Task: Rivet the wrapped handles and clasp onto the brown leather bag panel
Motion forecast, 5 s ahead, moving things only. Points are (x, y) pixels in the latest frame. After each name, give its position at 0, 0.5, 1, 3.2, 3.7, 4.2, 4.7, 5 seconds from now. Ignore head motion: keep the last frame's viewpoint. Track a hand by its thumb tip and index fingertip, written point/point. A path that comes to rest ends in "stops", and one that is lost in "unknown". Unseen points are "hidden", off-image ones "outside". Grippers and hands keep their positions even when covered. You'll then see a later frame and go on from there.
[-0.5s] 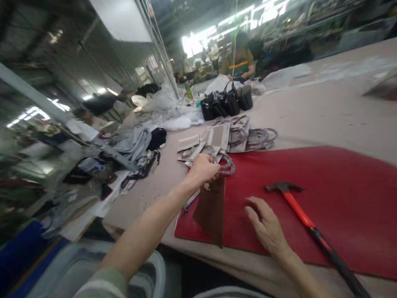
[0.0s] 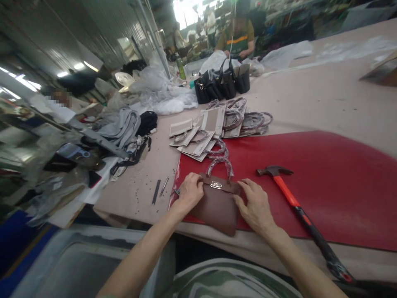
brown leather bag panel with clasp and wrapped handle: (217, 204) (229, 213) (233, 215) (229, 185) stops
left hand: (204, 179)/(207, 178) (210, 191)/(212, 188) (203, 192)/(205, 189) unknown
right hand: (243, 192)/(243, 181) (241, 185)/(240, 173) (232, 178)/(232, 180) (236, 196)/(234, 188) (234, 196)/(231, 189) (231, 199)/(230, 187) (230, 203)/(230, 188) (230, 202)/(230, 188)

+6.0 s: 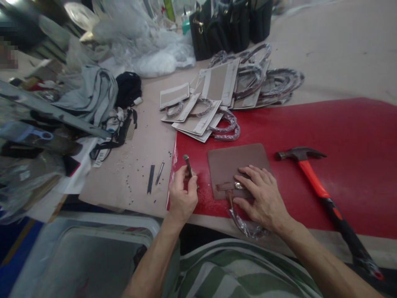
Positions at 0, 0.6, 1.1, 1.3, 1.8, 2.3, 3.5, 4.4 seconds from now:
brown leather bag panel with clasp and wrapped handle: (237, 170) (240, 175) (242, 182) (242, 180) (258, 193) (249, 195) (253, 200) (249, 195)
two-pronged metal punch: (189, 167) (192, 173) (192, 173) (192, 173) (192, 173) (192, 173) (192, 173) (196, 169)
left hand: (200, 175)/(197, 166) (215, 188)/(215, 185) (233, 188)/(229, 198) (235, 189)/(229, 199) (244, 214)/(236, 224) (238, 215)/(230, 224) (232, 206)/(229, 217) (200, 176)/(197, 177)
right hand: (240, 194)/(241, 176) (247, 197)/(248, 193) (260, 210)/(256, 196) (254, 270)/(249, 261) (254, 252)/(241, 232) (270, 246)/(245, 234) (242, 240)/(237, 235) (238, 235)/(238, 239)

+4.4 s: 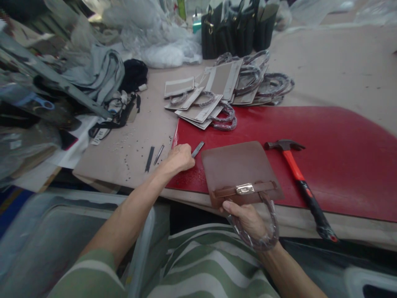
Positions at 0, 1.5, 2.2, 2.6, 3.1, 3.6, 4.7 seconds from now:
brown leather bag panel with clasp and wrapped handle: (241, 175) (241, 176) (240, 175) (243, 169) (242, 168) (239, 156) (235, 160)
two-pronged metal punch: (195, 151) (200, 172) (202, 170) (205, 155) (204, 159) (209, 148) (213, 162)
left hand: (198, 159)/(195, 159) (216, 177)/(218, 173) (215, 180)/(219, 176) (219, 165)/(221, 164) (217, 168)/(221, 165) (219, 156)/(223, 154) (220, 167)/(225, 164)
right hand: (229, 200)/(228, 208) (228, 199)/(225, 204) (225, 200)/(223, 204) (227, 188)/(226, 202) (228, 185)/(224, 194) (225, 169)/(222, 173) unknown

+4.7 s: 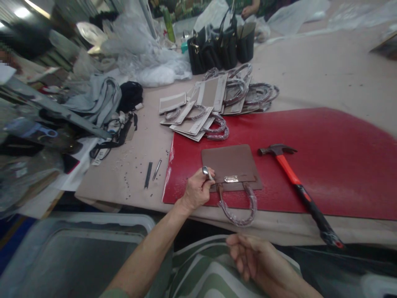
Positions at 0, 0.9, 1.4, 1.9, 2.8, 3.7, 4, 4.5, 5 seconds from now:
brown leather bag panel with clasp and wrapped handle: (231, 168) (231, 168) (231, 168) (231, 168) (229, 166) (220, 172) (218, 175) stops
two-pronged metal punch: (208, 174) (215, 173) (215, 171) (213, 173) (207, 163) (214, 162) (214, 168) stops
claw hammer with red and black handle: (296, 184) (298, 194) (305, 188) (311, 184) (309, 187) stops
left hand: (216, 178)/(220, 175) (219, 178)/(223, 177) (219, 178)/(224, 176) (218, 179)/(223, 177) (223, 166)/(224, 164) (232, 167)/(234, 166) (232, 173)/(234, 171) stops

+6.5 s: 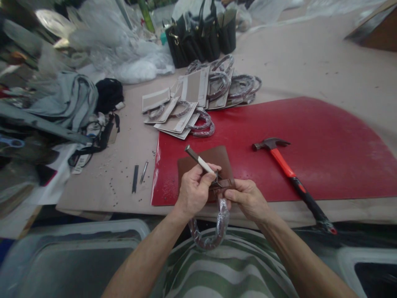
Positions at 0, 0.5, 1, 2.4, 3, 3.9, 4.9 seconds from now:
brown leather bag panel with clasp and wrapped handle: (207, 172) (206, 173) (206, 173) (198, 167) (198, 167) (198, 167) (202, 167)
two-pronged metal punch: (203, 163) (207, 163) (205, 166) (215, 170) (218, 168) (218, 170) (175, 154)
claw hammer with red and black handle: (292, 175) (292, 175) (292, 175) (292, 175) (289, 186) (296, 184) (279, 169)
left hand: (218, 170)/(223, 167) (221, 172)/(227, 168) (219, 174)/(224, 171) (222, 175)/(227, 172) (224, 175)/(228, 173) (223, 175)/(228, 173) (191, 156)/(194, 155)
right hand: (230, 191)/(226, 194) (232, 189)/(228, 192) (229, 191)/(225, 193) (254, 184)/(250, 183) (282, 175)/(286, 177) (289, 180)/(302, 191) (227, 185)/(225, 170)

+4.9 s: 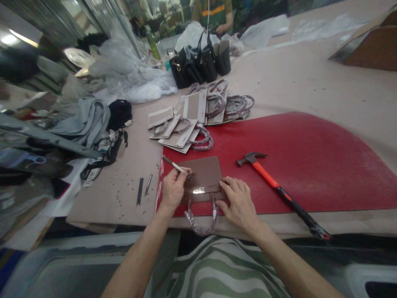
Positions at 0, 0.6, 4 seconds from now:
two-pronged metal punch: (177, 167) (141, 182) (145, 188)
left hand: (192, 169)/(194, 168) (147, 180)/(149, 184) (199, 194)/(203, 190)

